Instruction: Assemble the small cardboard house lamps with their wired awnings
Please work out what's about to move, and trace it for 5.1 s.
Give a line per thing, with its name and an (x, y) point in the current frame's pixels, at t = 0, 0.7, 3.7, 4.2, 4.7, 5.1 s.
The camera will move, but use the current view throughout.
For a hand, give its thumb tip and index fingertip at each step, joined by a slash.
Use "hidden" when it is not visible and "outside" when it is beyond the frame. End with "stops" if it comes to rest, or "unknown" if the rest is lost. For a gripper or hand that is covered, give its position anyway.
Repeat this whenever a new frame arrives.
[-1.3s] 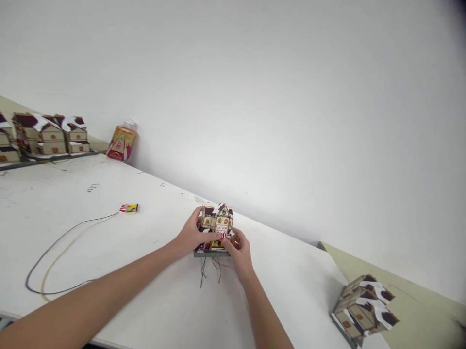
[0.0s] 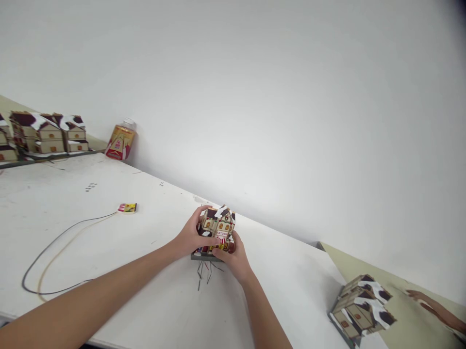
right hand: (213, 249)/(222, 228) (212, 248)/(220, 230) (206, 255)/(207, 243) (205, 257)/(207, 246) (206, 257)/(205, 248) (209, 254)/(208, 247)

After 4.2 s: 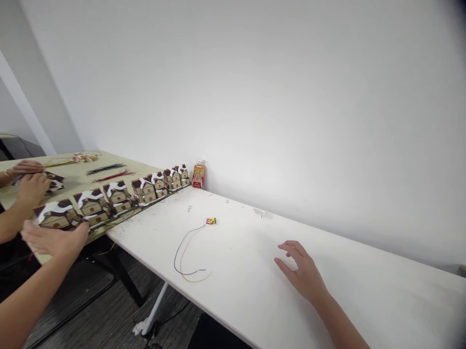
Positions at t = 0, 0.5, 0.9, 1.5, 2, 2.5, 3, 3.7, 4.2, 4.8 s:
red-striped yellow awning with wires: (210, 221) (210, 221) (210, 221) (263, 236) (295, 238) (304, 245) (300, 247) (301, 252) (284, 244) (275, 246)
small cardboard house with snowy roof: outside outside outside outside outside outside outside outside (307, 243) (283, 231)
right hand: (280, 259)/(278, 250) (280, 260)/(277, 251) (282, 257)/(280, 251) (281, 257)/(282, 240) (293, 245)/(295, 235) (297, 250)/(305, 244) (451, 271)/outside (456, 309)/outside (308, 250)/(323, 236) (293, 245)/(281, 218)

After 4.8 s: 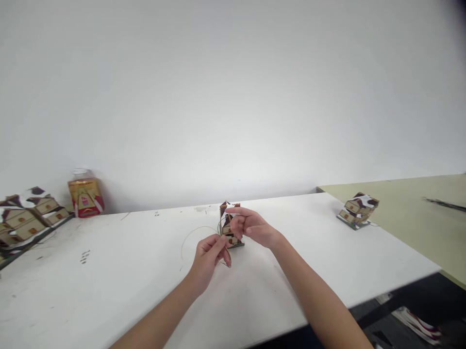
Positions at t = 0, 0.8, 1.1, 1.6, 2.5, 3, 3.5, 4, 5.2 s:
red-striped yellow awning with wires: (228, 243) (217, 253) hidden hidden hidden hidden (221, 251) (237, 257) (241, 253)
left hand: (226, 235)/(227, 249) (220, 237)/(220, 249) (221, 243)/(223, 248) (223, 249)/(223, 254) (228, 251)/(233, 252) (228, 244)/(228, 247) (232, 246)/(232, 245) (231, 244)/(232, 234) (228, 233)/(214, 211)
right hand: (244, 236)/(226, 213) (238, 232)/(247, 232) (226, 246)/(226, 244) (223, 249)/(218, 246) (225, 255)/(223, 257) (232, 251)/(233, 245) (256, 210)/(257, 216) (258, 205)/(260, 212) (238, 224)/(235, 224)

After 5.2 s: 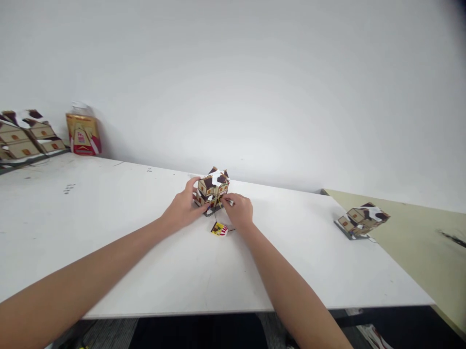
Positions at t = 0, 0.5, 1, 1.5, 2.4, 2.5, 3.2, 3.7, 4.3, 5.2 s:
red-striped yellow awning with wires: (220, 229) (220, 231) (218, 230) (219, 231) (219, 232) (219, 231) (220, 230) (222, 230) (219, 225) (227, 215)
small cardboard house with snowy roof: (212, 190) (210, 190) (209, 188) (211, 190) (211, 191) (211, 191) (208, 189) (205, 190) (201, 194) (199, 193)
left hand: (210, 204)/(202, 179) (208, 201)/(197, 177) (207, 199)/(195, 176) (207, 201)/(196, 177) (208, 201)/(196, 180) (208, 201)/(196, 181) (206, 198)/(196, 183) (201, 197)/(191, 185) (198, 197)/(187, 187) (197, 196)/(184, 188)
right hand: (224, 199)/(222, 199) (224, 197)/(218, 198) (224, 204)/(216, 201) (222, 209)/(218, 207) (219, 209)/(218, 206) (218, 210)/(218, 206) (222, 206)/(219, 202) (217, 206)/(218, 209) (217, 206)/(222, 211) (249, 190)/(249, 200)

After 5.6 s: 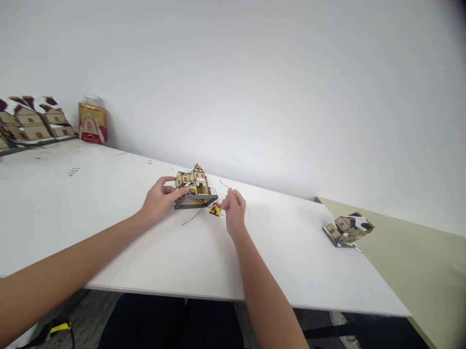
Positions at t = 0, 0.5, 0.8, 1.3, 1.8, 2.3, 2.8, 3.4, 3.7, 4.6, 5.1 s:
red-striped yellow awning with wires: (216, 208) (209, 202) (212, 202) (214, 192) (208, 193) (205, 194) (206, 194) (206, 194) (204, 194) (200, 193) (198, 195)
small cardboard house with snowy roof: (194, 187) (187, 181) (187, 182) (187, 180) (189, 184) (193, 187) (195, 187) (194, 189) (193, 187) stops
left hand: (189, 188)/(179, 180) (184, 187)/(172, 173) (182, 189)/(171, 172) (181, 188)/(169, 171) (186, 192)/(174, 170) (190, 197)/(185, 173) (191, 198)/(188, 175) (191, 197)/(187, 176) (194, 197)/(187, 174) stops
right hand: (230, 188)/(233, 204) (214, 199)/(218, 199) (213, 205)/(213, 199) (215, 192)/(217, 196) (212, 191)/(213, 198) (210, 193)/(214, 195) (211, 192)/(214, 197) (212, 194)/(216, 187) (209, 194)/(214, 188) (204, 195)/(208, 187) (202, 196)/(207, 186)

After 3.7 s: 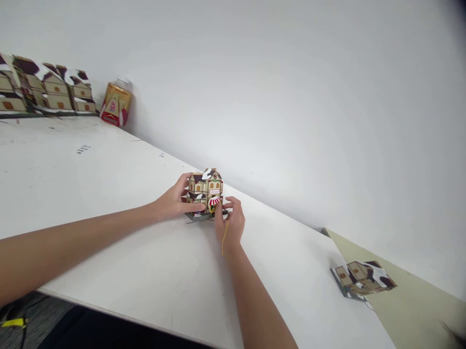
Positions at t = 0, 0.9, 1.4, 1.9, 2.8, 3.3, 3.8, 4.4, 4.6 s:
red-striped yellow awning with wires: (214, 204) (210, 202) (208, 204) (207, 204) (207, 206) (206, 208) (204, 210) (207, 205) (206, 204)
right hand: (220, 205)/(226, 199) (215, 205)/(220, 196) (212, 205)/(219, 195) (211, 208)/(226, 193) (209, 209)/(224, 194) (208, 208)/(221, 192) (208, 207)/(220, 193) (224, 204)/(229, 200) (225, 206)/(232, 196)

